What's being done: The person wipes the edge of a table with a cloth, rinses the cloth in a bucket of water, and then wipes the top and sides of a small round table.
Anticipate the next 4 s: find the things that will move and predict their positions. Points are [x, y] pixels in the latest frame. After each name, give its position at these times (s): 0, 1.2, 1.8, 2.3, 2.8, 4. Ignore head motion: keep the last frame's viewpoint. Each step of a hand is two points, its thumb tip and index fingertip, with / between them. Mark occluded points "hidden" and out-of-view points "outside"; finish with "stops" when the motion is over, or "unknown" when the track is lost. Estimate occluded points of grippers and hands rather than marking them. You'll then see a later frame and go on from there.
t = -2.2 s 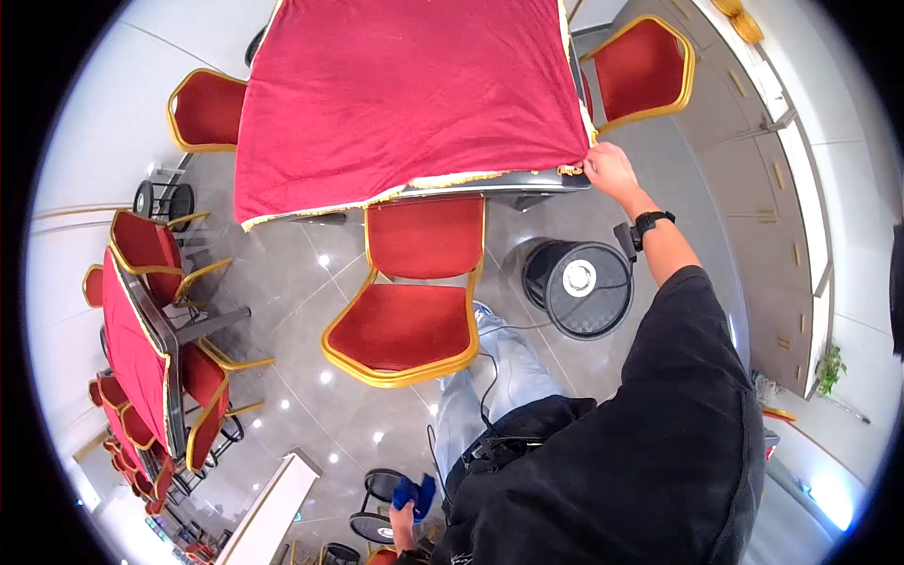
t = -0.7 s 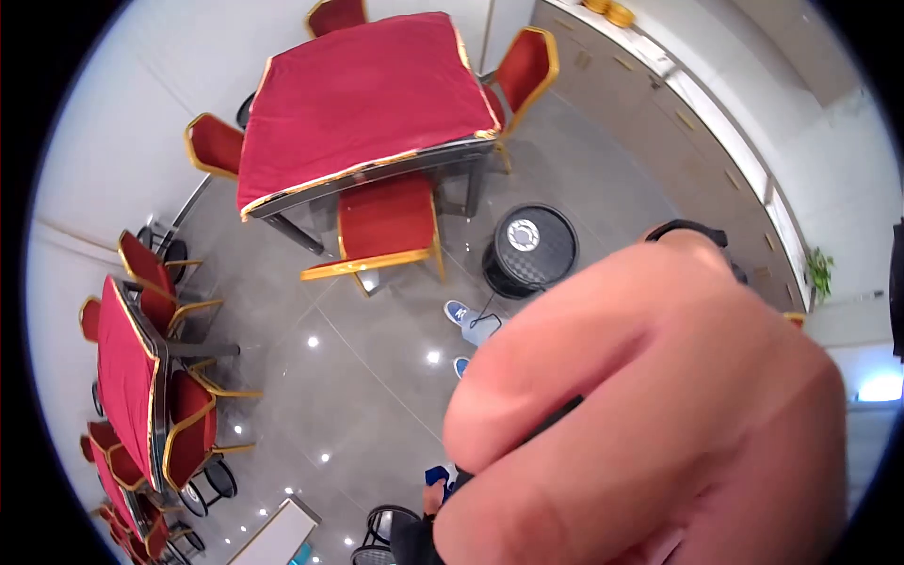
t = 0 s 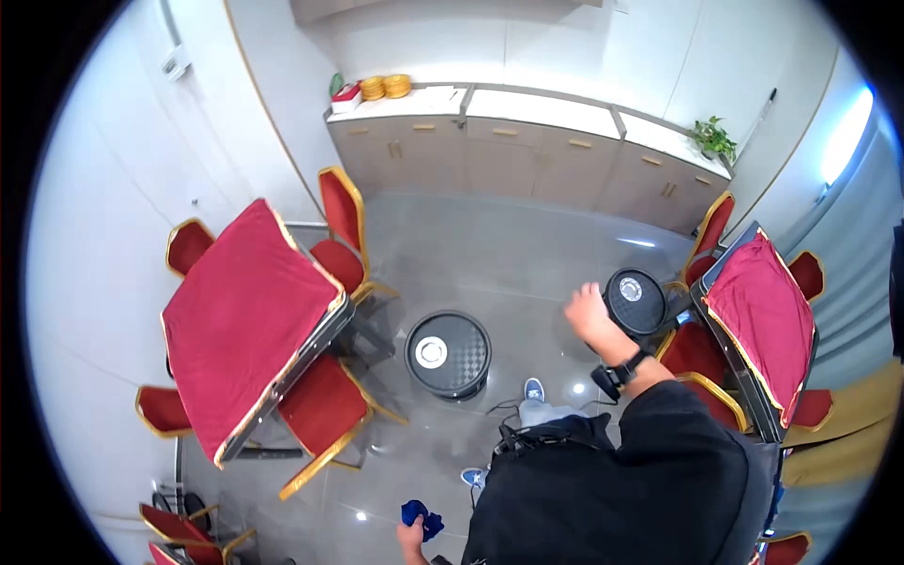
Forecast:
blue cleaning cloth: [421, 518] [405, 224] [398, 257] [346, 262] [350, 266] [336, 259]
left hand: [422, 517]/[421, 516] [412, 220]/[397, 227] [381, 254]/[388, 267] [353, 264]/[334, 274] [350, 267]/[342, 282] [342, 253]/[334, 260]
right hand: [556, 322]/[559, 308] [603, 238]/[604, 238] [404, 154]/[405, 156] [305, 177]/[304, 180] [263, 203]/[264, 205] [280, 199]/[280, 198]

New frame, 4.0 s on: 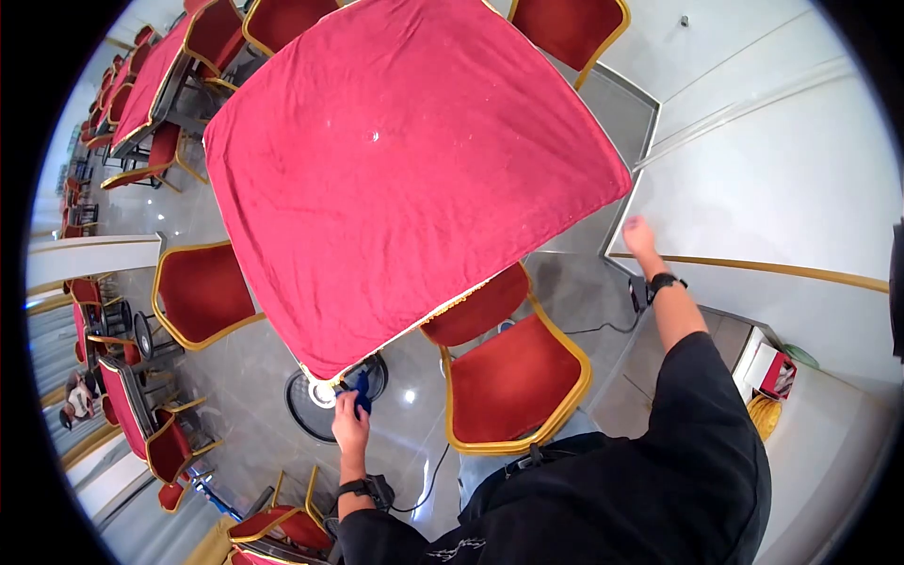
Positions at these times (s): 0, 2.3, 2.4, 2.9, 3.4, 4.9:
blue cleaning cloth: [360, 393] [253, 430] [222, 424] [176, 347] [148, 276] [90, 193]
left hand: [360, 409]/[354, 392] [302, 543]/[306, 544] [253, 528]/[256, 527] unknown
right hand: [626, 224]/[629, 223] [245, 430]/[253, 420] [215, 423]/[223, 418] [230, 398]/[243, 400] [145, 280]/[154, 275] [93, 167]/[93, 170]

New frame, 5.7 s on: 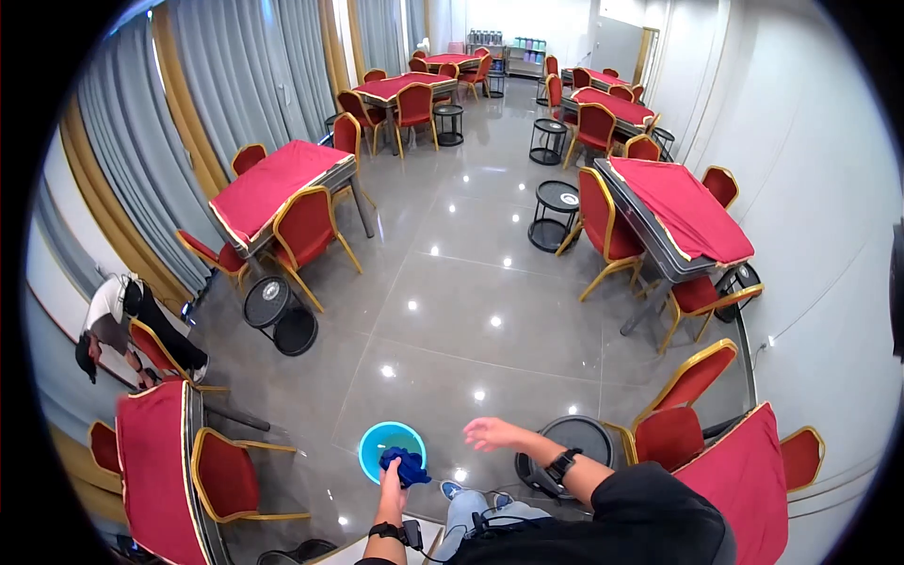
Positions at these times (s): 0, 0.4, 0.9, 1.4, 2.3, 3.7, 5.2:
blue cleaning cloth: [405, 466] [402, 440] [395, 451] [402, 455] [395, 449] [393, 461] [387, 456]
left hand: [400, 461]/[394, 457] [393, 445]/[397, 442] [389, 485]/[392, 483] [395, 468]/[401, 464] [397, 457]/[395, 460] [389, 460]/[391, 460] [380, 456]/[379, 458]
right hand: [468, 436]/[464, 432] [387, 435]/[390, 432] [388, 452]/[391, 447] [402, 454]/[396, 444] [388, 453]/[396, 454] stops

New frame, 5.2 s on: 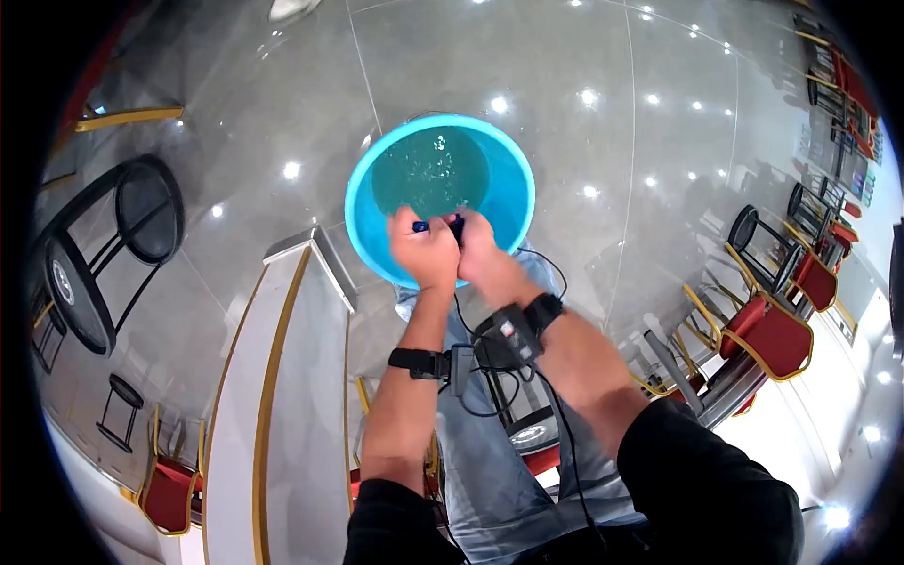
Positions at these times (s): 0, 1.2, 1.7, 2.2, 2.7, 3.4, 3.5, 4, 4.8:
blue cleaning cloth: [441, 227] [431, 267] [515, 276] [468, 230] [427, 298] [424, 283] [437, 294] outside outside
left hand: [433, 220]/[428, 227] [401, 249]/[391, 250] [424, 238]/[415, 231] [409, 255]/[407, 251] [412, 270]/[420, 263] [425, 261]/[410, 250] [442, 272]/[425, 260] outside unknown
right hand: [460, 204]/[450, 216] [453, 214]/[450, 217] [527, 267]/[514, 247] [468, 230]/[473, 205] [501, 287]/[520, 280] [533, 305]/[530, 297] [527, 310]/[523, 300] [576, 319]/[582, 297] [826, 477]/[821, 460]

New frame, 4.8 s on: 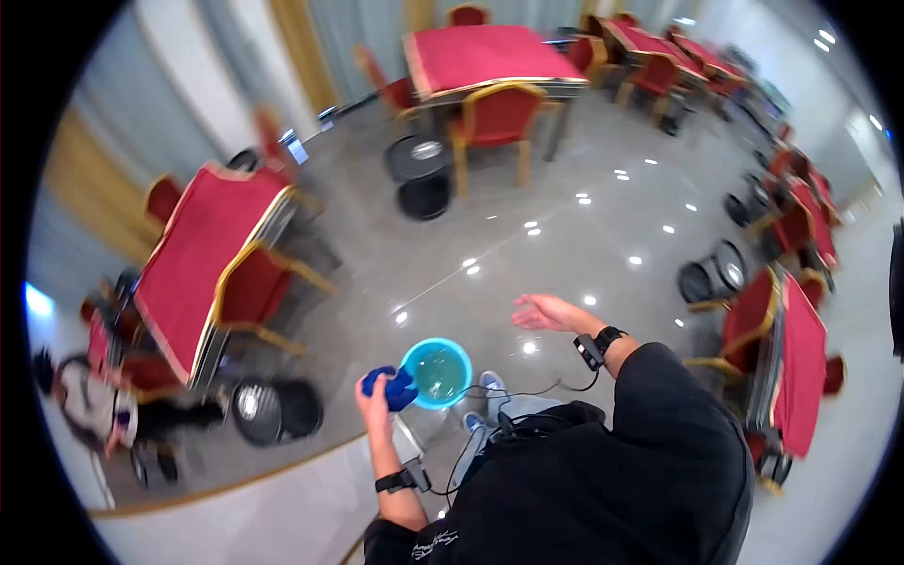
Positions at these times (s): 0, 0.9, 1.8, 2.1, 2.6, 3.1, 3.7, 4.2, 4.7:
blue cleaning cloth: [391, 387] [449, 363] hidden hidden [439, 197] [476, 249] [524, 317] [446, 387] outside
left hand: [382, 376]/[372, 374] [448, 347]/[435, 348] [448, 324]/[423, 322] [466, 371]/[452, 381] [607, 389]/[601, 400] [693, 412]/[685, 417] [655, 484]/[651, 489] outside unknown
right hand: [526, 303]/[516, 306] [636, 292]/[628, 290] [624, 280]/[626, 279] [591, 241]/[590, 239] [439, 200]/[426, 196] [559, 253]/[553, 256] [526, 323]/[513, 323] [451, 393]/[446, 390] outside

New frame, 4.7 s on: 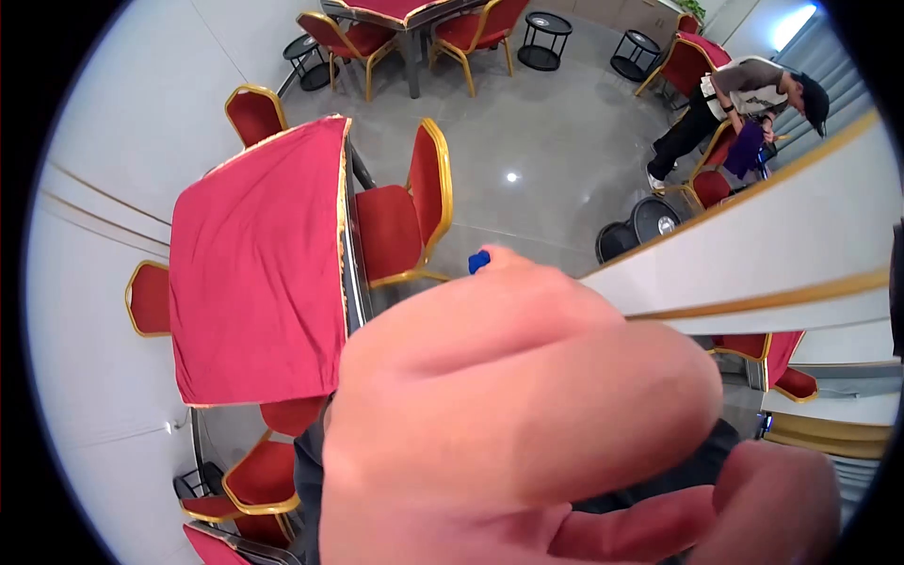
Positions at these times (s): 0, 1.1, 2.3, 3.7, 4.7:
blue cleaning cloth: [479, 261] [554, 93] [597, 36] [530, 17] [522, 16]
left hand: [672, 448]/[748, 430] [433, 44]/[426, 49] [549, 11]/[547, 11] [533, 29]/[527, 32] [536, 31]/[532, 34]
right hand: [479, 274]/[480, 257] [551, 87]/[552, 86] [596, 35]/[597, 36] [537, 19]/[529, 16] [527, 17]/[521, 14]

